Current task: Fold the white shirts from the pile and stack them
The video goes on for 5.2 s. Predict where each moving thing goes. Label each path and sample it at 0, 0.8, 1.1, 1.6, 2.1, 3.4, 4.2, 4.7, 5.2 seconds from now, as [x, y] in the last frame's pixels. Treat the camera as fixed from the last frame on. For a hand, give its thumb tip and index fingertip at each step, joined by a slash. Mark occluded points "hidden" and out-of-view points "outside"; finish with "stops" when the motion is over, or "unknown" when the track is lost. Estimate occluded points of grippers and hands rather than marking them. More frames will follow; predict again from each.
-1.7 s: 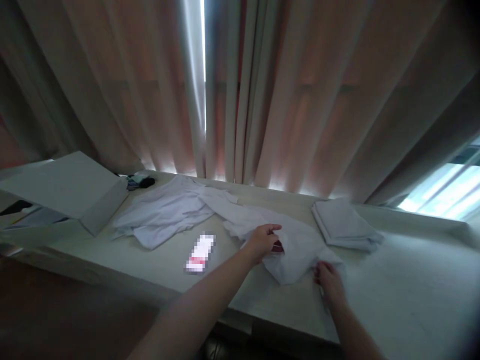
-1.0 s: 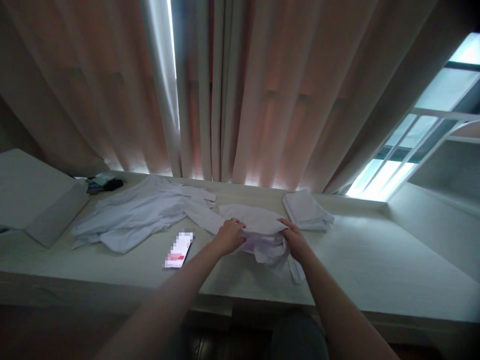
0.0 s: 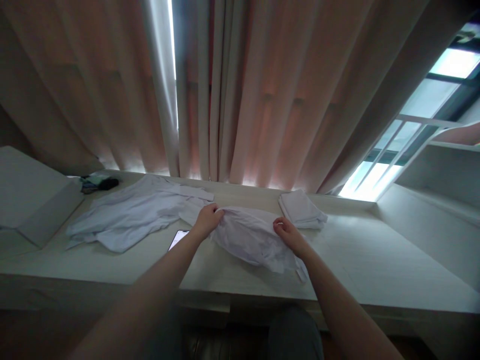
left hand: [222, 212]/[220, 216] [213, 213]/[216, 215] [210, 210]/[212, 211] [210, 211]/[210, 213] [208, 211]/[207, 213] [211, 222]/[206, 227] [210, 216]/[204, 221] [208, 216]/[203, 221] [206, 214]/[202, 219]
right hand: [274, 228]/[273, 226] [284, 223]/[280, 225] [286, 218]/[282, 219] [280, 236]/[278, 232] [284, 224]/[282, 225] [283, 224]/[280, 218] [281, 226]/[283, 229] [285, 231]/[284, 232] [286, 224]/[284, 225]

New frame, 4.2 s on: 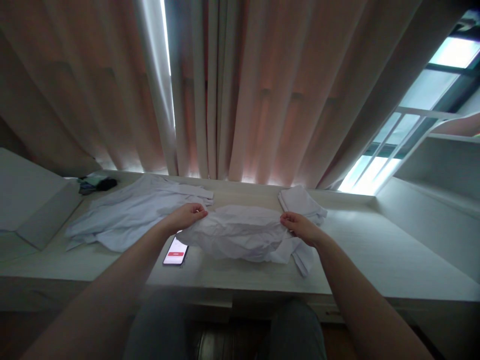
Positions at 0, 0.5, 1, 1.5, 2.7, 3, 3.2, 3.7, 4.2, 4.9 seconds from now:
white shirt: [244, 235] [242, 233] [242, 233] [242, 236] [245, 238] [246, 232] [247, 233] [255, 189] [273, 201] [300, 229]
left hand: [210, 213]/[204, 219] [207, 213]/[202, 219] [205, 211]/[201, 216] [203, 218]/[201, 218] [206, 221]/[203, 224] [204, 211]/[203, 211] [205, 217]/[206, 216] [194, 138]/[191, 142] outside/[176, 18] outside
right hand: [281, 221]/[282, 224] [285, 227]/[283, 228] [286, 220]/[284, 220] [280, 226]/[280, 225] [282, 226]/[280, 228] [286, 220]/[281, 220] [288, 221]/[283, 221] [326, 149]/[319, 151] [431, 51]/[405, 62] outside

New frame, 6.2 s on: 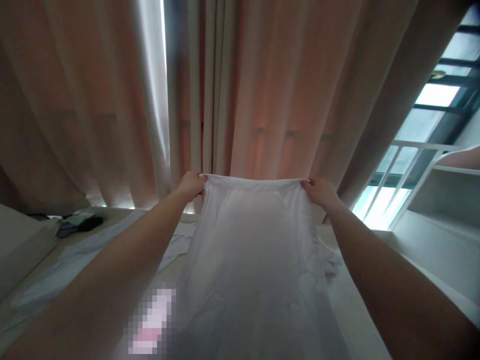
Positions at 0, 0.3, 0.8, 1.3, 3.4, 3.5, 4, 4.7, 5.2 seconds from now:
white shirt: [255, 275] [248, 275] [242, 287] [242, 285] [245, 325] [244, 329] [243, 331] [241, 328] [252, 334]
left hand: [207, 178]/[207, 183] [213, 202]/[213, 205] [214, 229]/[210, 233] [218, 225]/[214, 221] unknown
right hand: [302, 182]/[305, 188] [279, 204]/[283, 208] [269, 233]/[273, 237] [269, 231]/[273, 229] [236, 346]/[236, 320] [236, 346]/[237, 321] unknown

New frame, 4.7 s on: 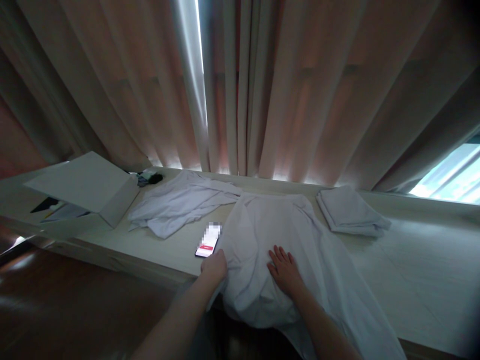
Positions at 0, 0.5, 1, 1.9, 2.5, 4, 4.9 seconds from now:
white shirt: [274, 255] [284, 257] [290, 262] [288, 264] [288, 263] [281, 264] [284, 267]
left hand: [222, 263]/[221, 258] [261, 250]/[268, 244] [292, 313]/[297, 303] [260, 303]/[254, 294] [244, 257]/[243, 257] [237, 252]/[236, 251] [219, 252]/[221, 242]
right hand: [270, 265]/[270, 252] [277, 250]/[273, 246] [281, 254]/[279, 256] [294, 253]/[291, 247] [294, 262]/[292, 254] [285, 275]/[279, 269] [279, 301]/[279, 306]

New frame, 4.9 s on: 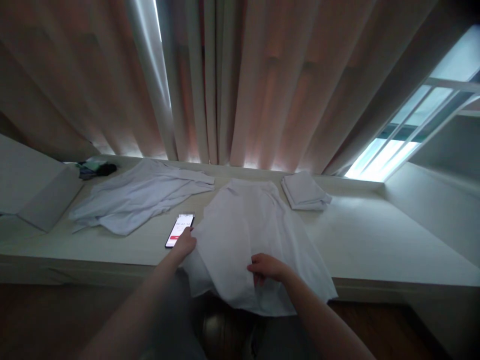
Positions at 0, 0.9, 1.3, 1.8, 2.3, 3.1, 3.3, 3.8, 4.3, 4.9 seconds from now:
white shirt: [253, 243] [251, 243] [252, 243] [251, 242] [252, 241] [240, 236] [242, 233] [242, 234] stops
left hand: [191, 240]/[193, 230] [239, 266]/[243, 251] unknown
right hand: [249, 272]/[249, 276] [301, 244]/[299, 241] [305, 240]/[304, 240] [309, 241]/[314, 236] [316, 228]/[319, 228] [259, 251]/[259, 249] [255, 262]/[256, 255] [257, 249]/[259, 243] [250, 271]/[247, 274] [289, 251]/[287, 246]

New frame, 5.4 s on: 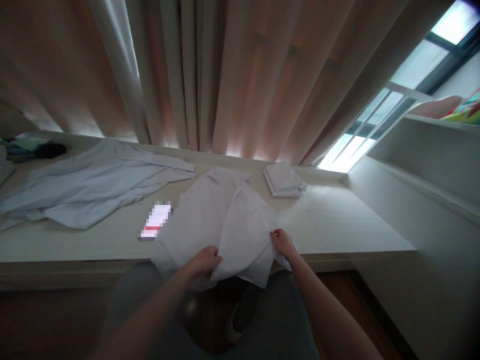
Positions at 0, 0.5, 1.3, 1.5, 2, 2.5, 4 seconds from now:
left hand: [219, 260]/[221, 262] [221, 262]/[224, 262] [215, 242]/[214, 244] [214, 233]/[214, 229] [220, 219]/[218, 207] unknown
right hand: [273, 233]/[274, 232] [266, 264]/[270, 270] [272, 242]/[271, 244] [253, 236]/[252, 226] [231, 221]/[234, 209] [231, 209]/[231, 199] [221, 187]/[223, 182]

